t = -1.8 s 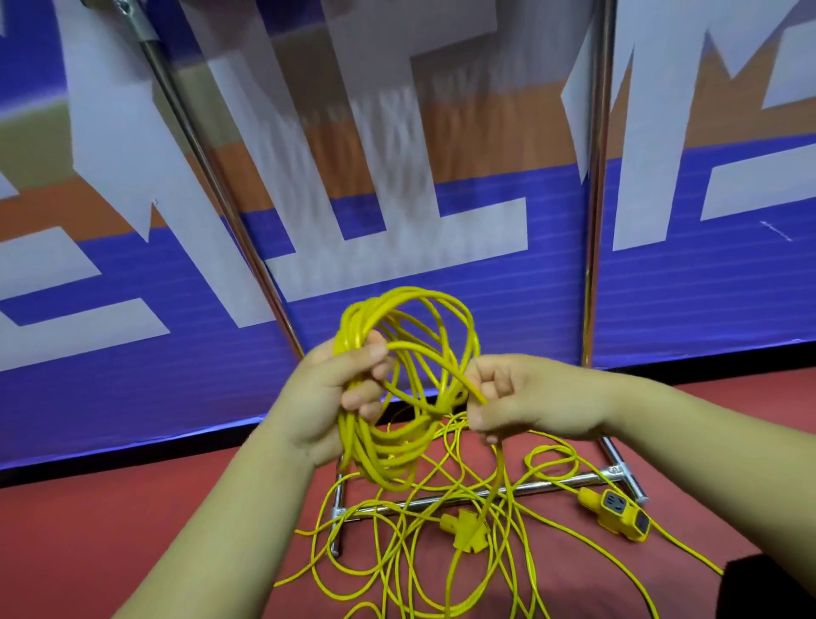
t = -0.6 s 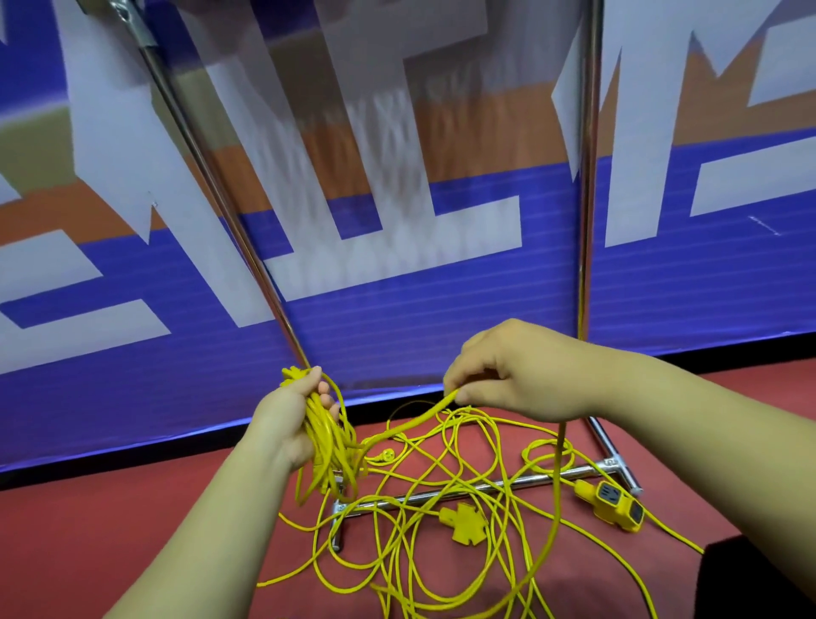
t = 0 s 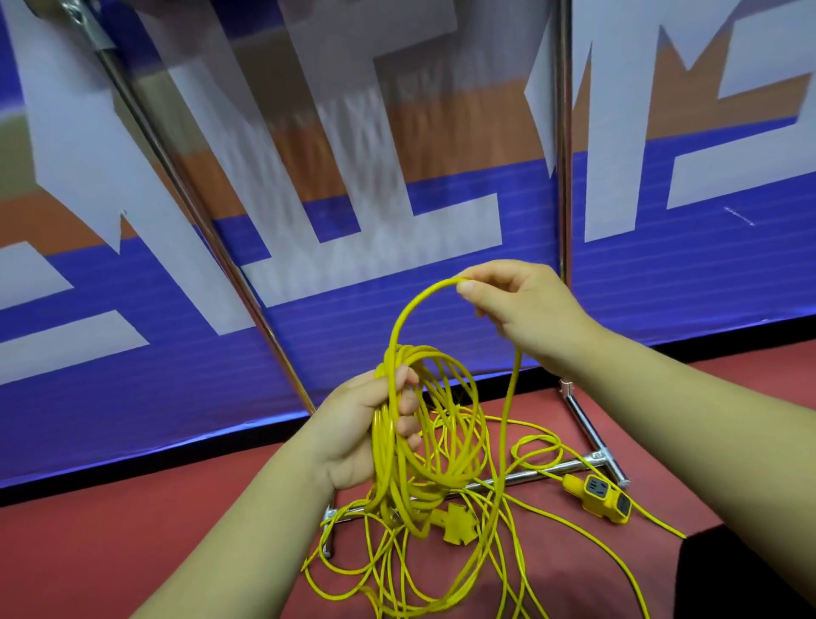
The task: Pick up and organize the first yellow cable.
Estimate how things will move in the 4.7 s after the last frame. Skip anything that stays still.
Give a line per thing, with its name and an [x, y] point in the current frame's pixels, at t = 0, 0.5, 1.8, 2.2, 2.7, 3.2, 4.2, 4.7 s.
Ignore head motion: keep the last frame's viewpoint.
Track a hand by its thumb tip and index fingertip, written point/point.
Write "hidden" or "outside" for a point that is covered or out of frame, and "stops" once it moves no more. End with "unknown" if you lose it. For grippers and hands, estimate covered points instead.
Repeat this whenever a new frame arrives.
yellow extension cable with socket block: [421, 428] [413, 427] [432, 406] [353, 351] [312, 449] [315, 388] [334, 411] [395, 439]
left hand: [412, 371]/[420, 379] [408, 358]/[414, 376] [450, 383]/[443, 398] [321, 316]/[330, 314] [336, 374]/[333, 384] [271, 328]/[288, 335] [351, 358]/[335, 356] [421, 422]/[420, 400]
right hand: [462, 284]/[458, 286] [432, 334]/[439, 332] [444, 302]/[447, 302] [422, 467]/[436, 436] [437, 325]/[450, 315] [449, 412]/[438, 413] [421, 430]/[411, 426] [415, 395]/[426, 374]

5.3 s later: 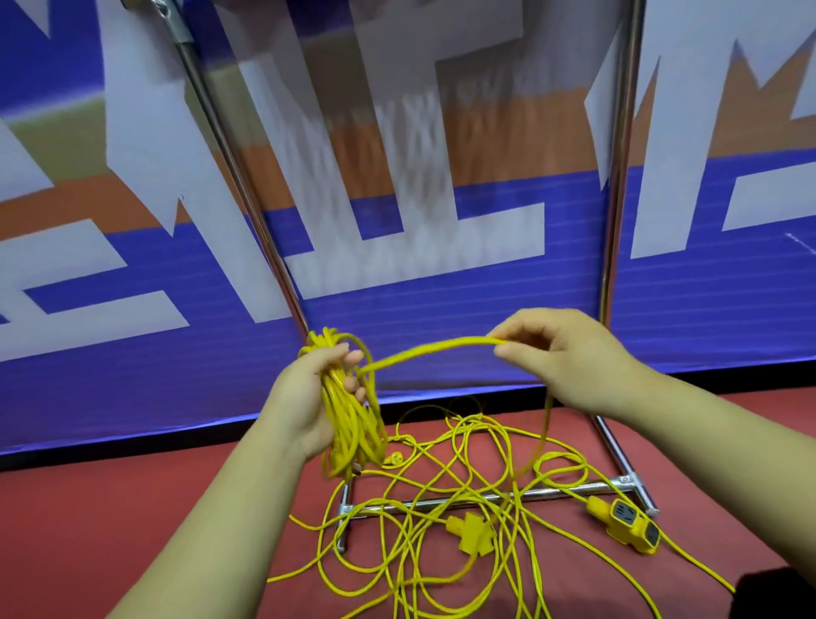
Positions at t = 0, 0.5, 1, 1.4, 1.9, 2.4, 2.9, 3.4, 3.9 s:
yellow extension cable with socket block: [349, 406] [357, 415] [379, 421] [450, 434] [477, 427] [408, 370] [409, 423] [439, 394] [395, 352]
left hand: [350, 346]/[359, 355] [332, 345]/[342, 353] [362, 353]/[370, 362] [424, 332]/[476, 391] [480, 388]/[461, 388] [361, 316]/[366, 321] [451, 401]/[445, 395] [458, 364]/[451, 380] [367, 296]/[378, 312]
right hand: [498, 346]/[491, 345] [495, 402]/[489, 404] [489, 369]/[481, 375] [522, 298]/[513, 298] [512, 316]/[531, 327] [525, 358]/[522, 357] [482, 359]/[483, 348] [505, 322]/[510, 323] [442, 455]/[465, 429]

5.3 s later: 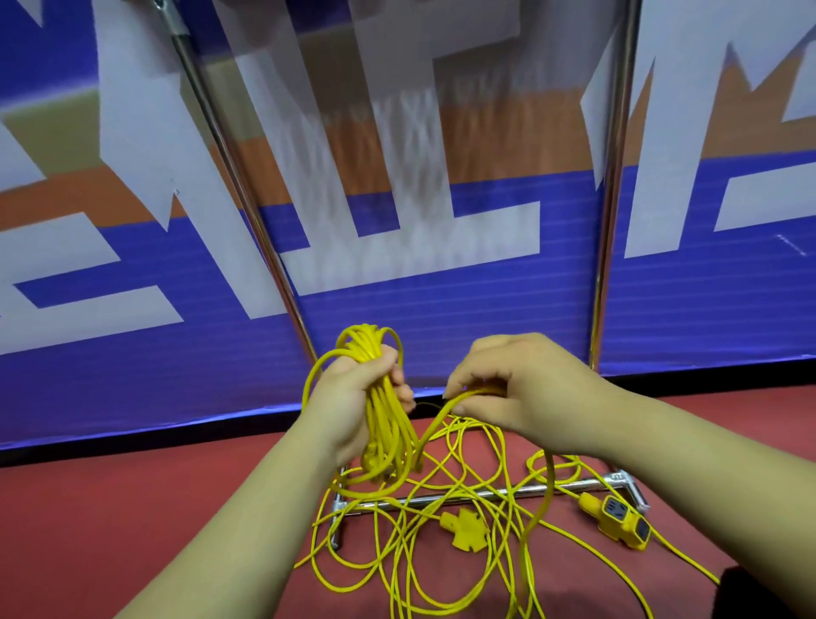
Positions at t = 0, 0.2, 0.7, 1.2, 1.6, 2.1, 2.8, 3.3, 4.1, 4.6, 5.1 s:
yellow extension cable with socket block: [383, 411] [420, 431] [457, 443] [389, 416] [423, 433] [444, 393] [365, 375] [353, 391] [393, 409] [404, 378] [344, 358]
left hand: [398, 351]/[401, 364] [453, 381]/[453, 400] [488, 426]/[473, 405] [403, 373]/[397, 378] [458, 400]/[458, 382] [450, 360]/[445, 365] [335, 312]/[345, 308] [332, 326]/[326, 345] [402, 364]/[412, 357] [406, 345]/[415, 349] [323, 306]/[327, 309]
right hand: [452, 407]/[445, 396] [463, 387]/[475, 372] [506, 403]/[518, 379] [486, 359]/[483, 344] [480, 324]/[472, 305] [497, 323]/[498, 308] [452, 397]/[467, 386] [492, 416]/[489, 420] [446, 384]/[440, 393] [441, 382]/[439, 388] [462, 394]/[460, 381]

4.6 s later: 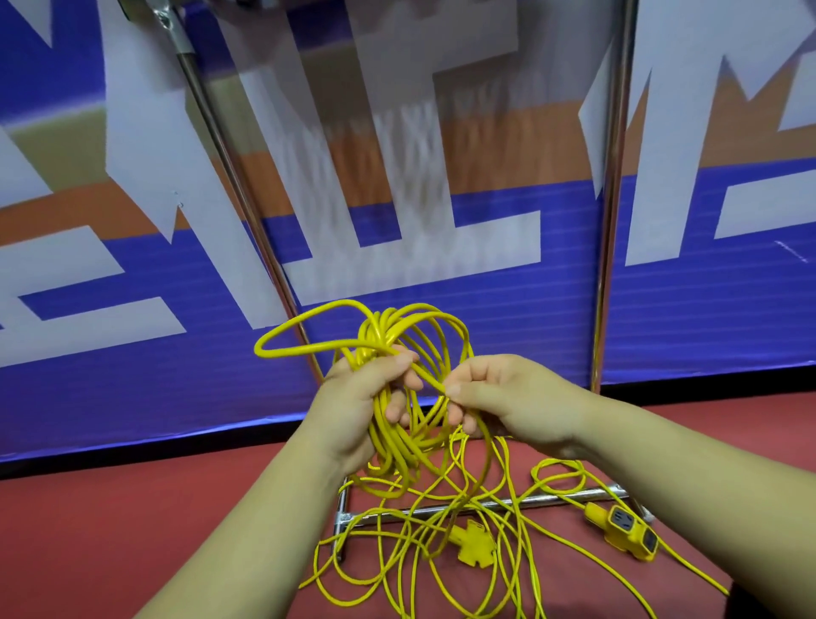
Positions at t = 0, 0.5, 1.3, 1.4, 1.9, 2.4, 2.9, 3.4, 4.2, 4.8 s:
yellow extension cable with socket block: [408, 389] [348, 369] [389, 414] [393, 415] [389, 421] [395, 420] [392, 395] [369, 386] [426, 426] [494, 458]
left hand: [410, 356]/[419, 360] [327, 318]/[331, 320] [390, 354]/[395, 363] [397, 351]/[403, 361] [392, 353]/[376, 381] [411, 364]/[398, 378] [384, 342]/[375, 357] [325, 318]/[333, 331] [434, 383]/[454, 395] [505, 423]/[499, 392]
right hand: [445, 393]/[443, 399] [466, 404]/[463, 392] [481, 390]/[481, 374] [469, 385]/[470, 378] [487, 406]/[499, 420] [455, 358]/[464, 362] [499, 398]/[508, 409] [485, 441]/[495, 452] [481, 422]/[481, 398] [505, 394]/[538, 365]

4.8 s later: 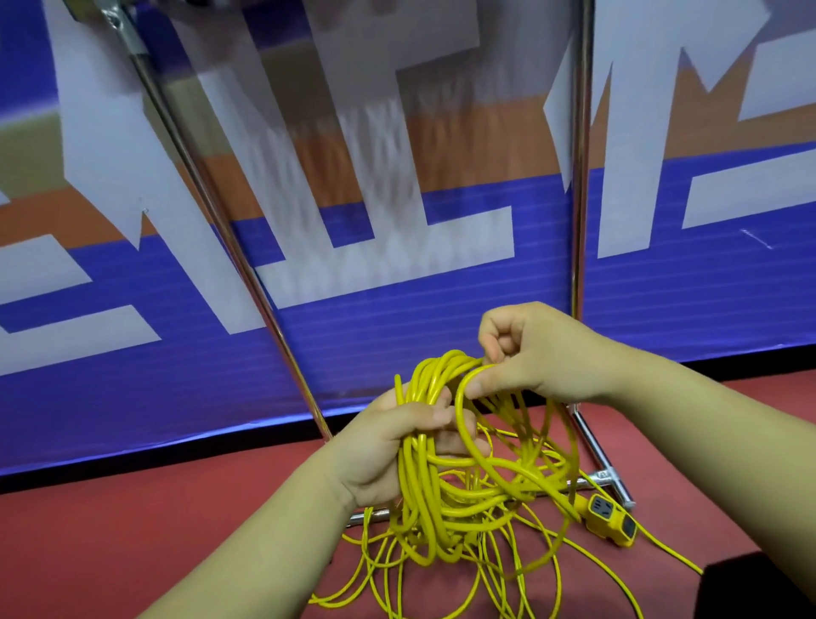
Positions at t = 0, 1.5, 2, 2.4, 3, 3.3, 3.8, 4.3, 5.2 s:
yellow extension cable with socket block: [456, 457] [379, 419] [410, 435] [380, 393] [325, 387] [347, 451] [420, 436] [376, 368] [273, 415]
left hand: [464, 422]/[463, 390] [387, 363]/[387, 372] [409, 381]/[405, 395] [358, 327]/[362, 344] [289, 335]/[295, 350] [392, 410]/[388, 415] [444, 395]/[447, 414] [358, 320]/[368, 328] [273, 351]/[276, 346]
right hand: [467, 392]/[499, 362] [479, 401]/[471, 386] [454, 351]/[452, 342] [468, 403]/[476, 383] [440, 430]/[448, 418] [433, 363]/[448, 352] [463, 335]/[458, 321] [449, 458]/[460, 441] [454, 468]/[430, 472]

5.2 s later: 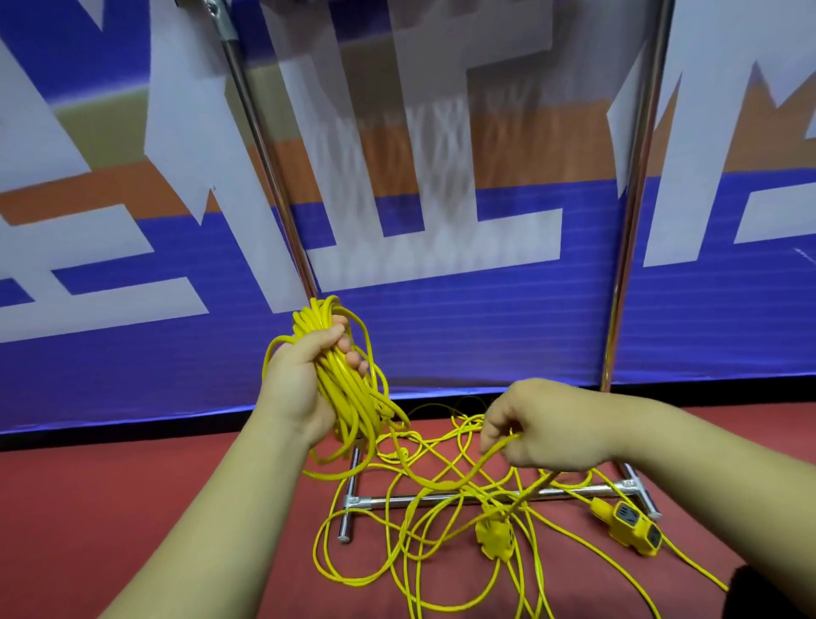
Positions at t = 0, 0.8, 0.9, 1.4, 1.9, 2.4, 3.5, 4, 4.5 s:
yellow extension cable with socket block: [342, 383] [498, 431] [503, 436] [453, 387] [393, 371] [373, 392] [456, 375] [393, 373] [366, 400]
left hand: [344, 324]/[348, 319] [510, 349]/[517, 384] [538, 407]/[529, 399] [438, 356]/[443, 345] [353, 336]/[362, 319] [392, 358]/[381, 361] [466, 339]/[476, 350] [404, 329]/[413, 336] [368, 340]/[378, 349]
right hand: [508, 450]/[484, 451] [522, 346]/[526, 335] [526, 346]/[535, 334] [543, 411]/[553, 386] [489, 445]/[496, 425] [493, 357]/[500, 345] [519, 463]/[527, 430] [482, 440]/[479, 422] [513, 403]/[504, 400]

